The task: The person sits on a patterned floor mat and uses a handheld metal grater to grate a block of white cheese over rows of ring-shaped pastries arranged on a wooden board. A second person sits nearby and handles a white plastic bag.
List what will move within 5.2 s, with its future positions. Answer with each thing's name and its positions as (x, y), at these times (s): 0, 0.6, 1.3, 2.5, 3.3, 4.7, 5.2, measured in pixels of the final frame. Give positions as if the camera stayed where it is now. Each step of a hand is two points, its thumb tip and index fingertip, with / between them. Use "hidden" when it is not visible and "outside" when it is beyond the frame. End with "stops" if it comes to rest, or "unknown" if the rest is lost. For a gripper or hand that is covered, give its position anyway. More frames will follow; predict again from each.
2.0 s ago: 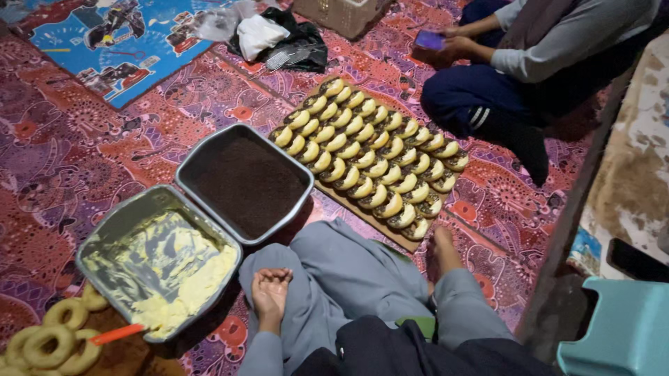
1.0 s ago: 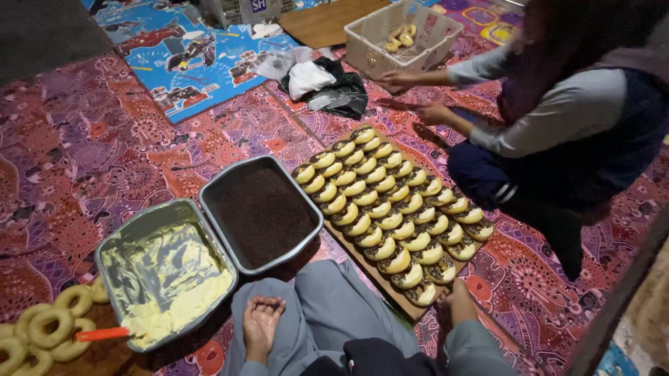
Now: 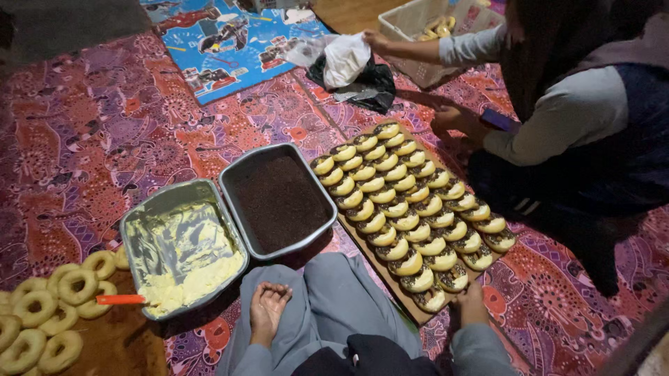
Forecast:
wooden board of ring pastries: (410, 216) (417, 223) (434, 248) stops
left hand: (259, 283)/(269, 287) (263, 280)/(270, 282) (346, 218)/(355, 217) (353, 230)/(347, 218) (351, 256)/(353, 250) stops
right hand: (468, 270)/(460, 268) (486, 286)/(477, 281) (505, 314)/(495, 306) (527, 217)/(525, 220) (431, 154)/(427, 155) (480, 167)/(478, 165) (469, 169)/(467, 169)

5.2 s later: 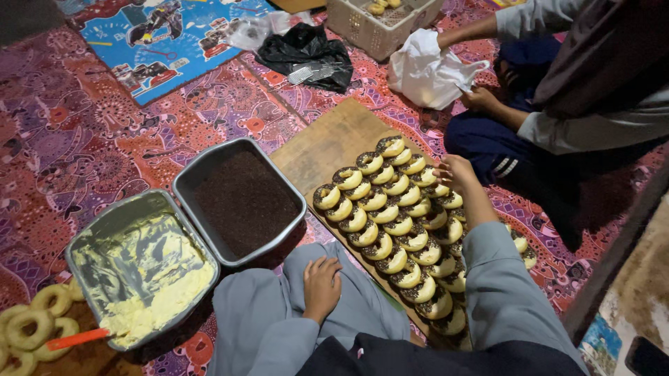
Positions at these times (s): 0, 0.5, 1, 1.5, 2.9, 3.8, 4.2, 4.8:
metal hand grater: hidden hidden hidden hidden (351, 132) (349, 226) (348, 230) (347, 231)
block of white cheese: hidden hidden hidden hidden (421, 123) (391, 186) (352, 202) (348, 198)
left hand: (338, 274)/(340, 267) (331, 243)/(334, 238) (313, 169)/(286, 152) (312, 182)/(281, 162) (327, 145)/(335, 149) (339, 239)/(339, 251) (346, 243)/(347, 248) (348, 246)/(350, 253)
right hand: (444, 158)/(442, 157) (391, 160)/(388, 155) (349, 117)/(350, 116) (332, 94)/(331, 87) (352, 140)/(348, 142) (394, 202)/(402, 196) (349, 222)/(372, 208) (346, 220)/(366, 204)

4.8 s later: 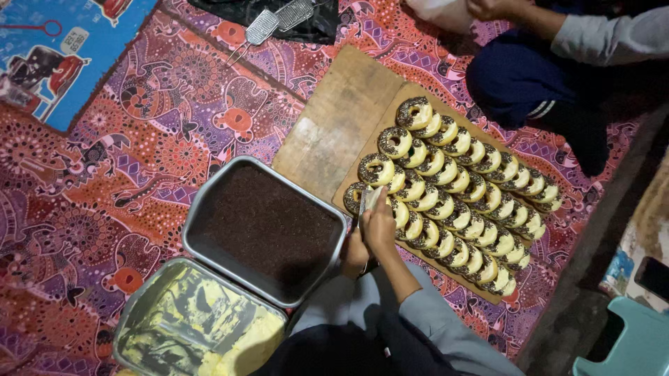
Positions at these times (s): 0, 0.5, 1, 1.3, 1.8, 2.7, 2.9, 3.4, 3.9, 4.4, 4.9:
metal hand grater: (365, 209) (363, 235) (374, 239) (364, 214) (364, 218) (384, 230) (382, 220) (378, 221) (384, 271) (397, 229) (393, 224)
block of white cheese: (374, 200) (376, 195) (394, 219) (377, 208) (375, 200) (412, 225) (399, 218) (392, 210) (412, 219) (425, 233) (412, 213)
left hand: (372, 227)/(375, 231) (372, 244)/(370, 250) (379, 260)/(377, 261) (373, 236)/(372, 239) (370, 232)/(370, 237) (384, 250)/(386, 260) (381, 239)/(382, 248) (381, 243)/(377, 244) (382, 285)/(381, 290) (397, 251)/(397, 258) (401, 244)/(396, 244)
right hand: (370, 212)/(389, 189) (373, 203)/(392, 181) (391, 222)/(416, 203) (372, 215)/(395, 194) (372, 209)/(392, 190) (408, 223)/(434, 210) (392, 221)/(416, 203) (388, 217)/(410, 200) (411, 217)/(428, 207) (418, 232)/(445, 215) (406, 221)/(425, 200)

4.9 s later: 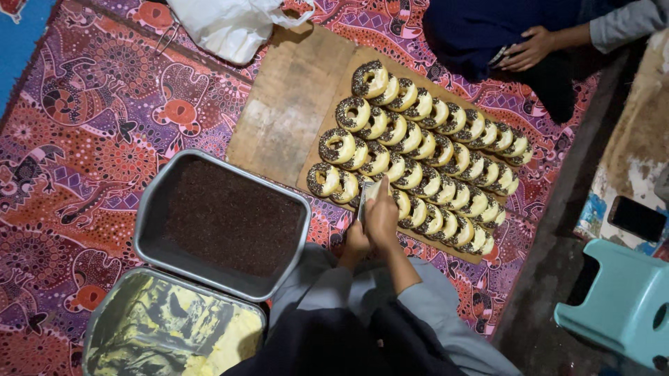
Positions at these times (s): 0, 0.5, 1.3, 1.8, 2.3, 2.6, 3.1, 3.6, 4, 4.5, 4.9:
metal hand grater: (365, 204) (370, 235) (388, 212) (390, 251) (404, 214) (401, 220) (409, 256) (416, 229) (414, 242) (379, 243) (389, 250)
block of white cheese: (375, 192) (377, 190) (403, 202) (406, 200) (424, 218) (417, 208) (436, 216) (459, 239) (470, 242) (480, 286) (471, 282)
left hand: (374, 223)/(370, 223) (374, 257)/(372, 259) (390, 227)/(388, 233) (390, 267)/(387, 274) (406, 233)/(403, 239) (406, 236)/(404, 242) (406, 275)/(404, 281) (414, 247)/(413, 252) (412, 257)/(411, 262) (380, 263)/(382, 257) (388, 270)/(390, 265)
right hand: (373, 200)/(390, 176) (379, 198)/(392, 175) (398, 207)/(418, 185) (405, 199)/(423, 179) (422, 219)/(443, 201) (416, 212)/(435, 192) (436, 214)/(450, 200) (457, 240)/(476, 221) (476, 247)/(482, 230) (493, 283)/(479, 281) (483, 283)/(475, 271)

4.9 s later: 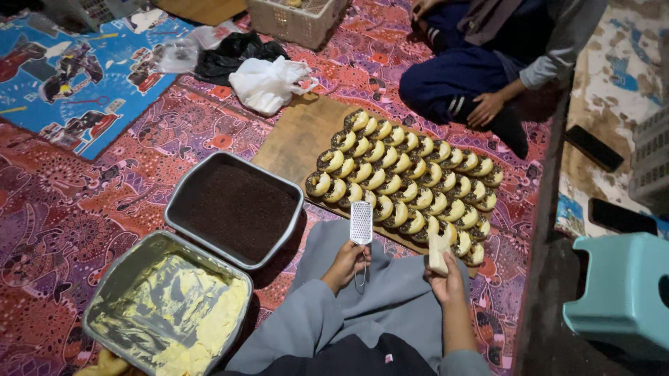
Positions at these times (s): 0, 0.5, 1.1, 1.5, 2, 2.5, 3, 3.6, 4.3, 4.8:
metal hand grater: (361, 223) (370, 223) (356, 217) (265, 153) (226, 72) (296, 58) stops
metal hand grater: hidden hidden hidden hidden hidden (269, 52) (269, 52) (344, 101) (370, 173) (404, 228)
block of white cheese: (438, 254) (443, 256) (446, 255) (438, 250) (420, 238) (417, 241) (451, 250) (448, 250) (440, 260) (430, 238)
left hand: (363, 246)/(365, 243) (366, 249)/(367, 247) (355, 240)/(354, 235) (273, 170)/(274, 174) (227, 110)/(210, 108) (285, 135)/(286, 137) (311, 123)/(296, 115) (333, 93)/(325, 103) (373, 190)/(378, 195) (398, 244)/(401, 261)
right hand: (448, 251)/(441, 245) (452, 255)/(448, 250) (456, 253)/(449, 248) (449, 244)/(437, 242) (428, 233)/(422, 225) (426, 237)/(419, 232) (461, 246)/(443, 238) (458, 248)/(445, 240) (448, 261)/(448, 251) (425, 238)/(448, 225)

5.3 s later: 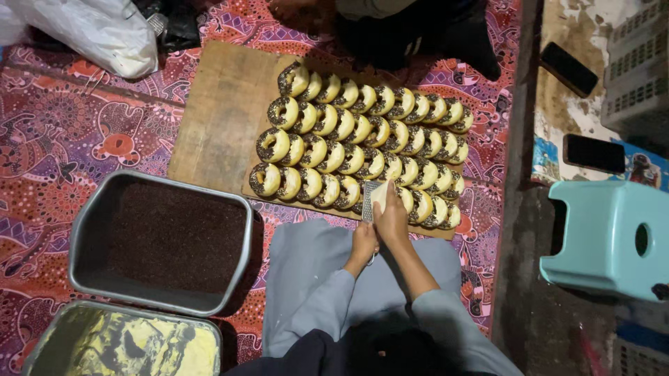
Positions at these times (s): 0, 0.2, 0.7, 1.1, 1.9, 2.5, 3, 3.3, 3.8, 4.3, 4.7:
metal hand grater: (370, 202) (370, 201) (369, 209) (376, 242) (389, 210) (394, 243) (405, 211) (403, 213) (419, 230) (424, 210) (423, 230)
block of white cheese: (380, 196) (379, 194) (379, 192) (383, 196) (399, 200) (402, 196) (421, 207) (414, 197) (434, 203) (434, 202) (428, 194)
left hand: (372, 223)/(376, 230) (372, 223)/(376, 230) (376, 230)/(378, 233) (378, 258)/(380, 265) (391, 232)/(393, 239) (394, 264)/(397, 270) (407, 232)/(408, 241) (407, 234)/(408, 241) (416, 252)/(419, 258) (425, 232)/(426, 243) (423, 251)/(425, 262)
right hand: (376, 203)/(393, 179) (375, 200)/(392, 178) (378, 198)/(393, 178) (382, 194)/(397, 175) (398, 204)/(412, 183) (401, 194)/(415, 176) (421, 209)/(436, 190) (412, 200)/(426, 181) (434, 198)/(451, 182) (435, 205)/(449, 187) (429, 198)/(441, 181)

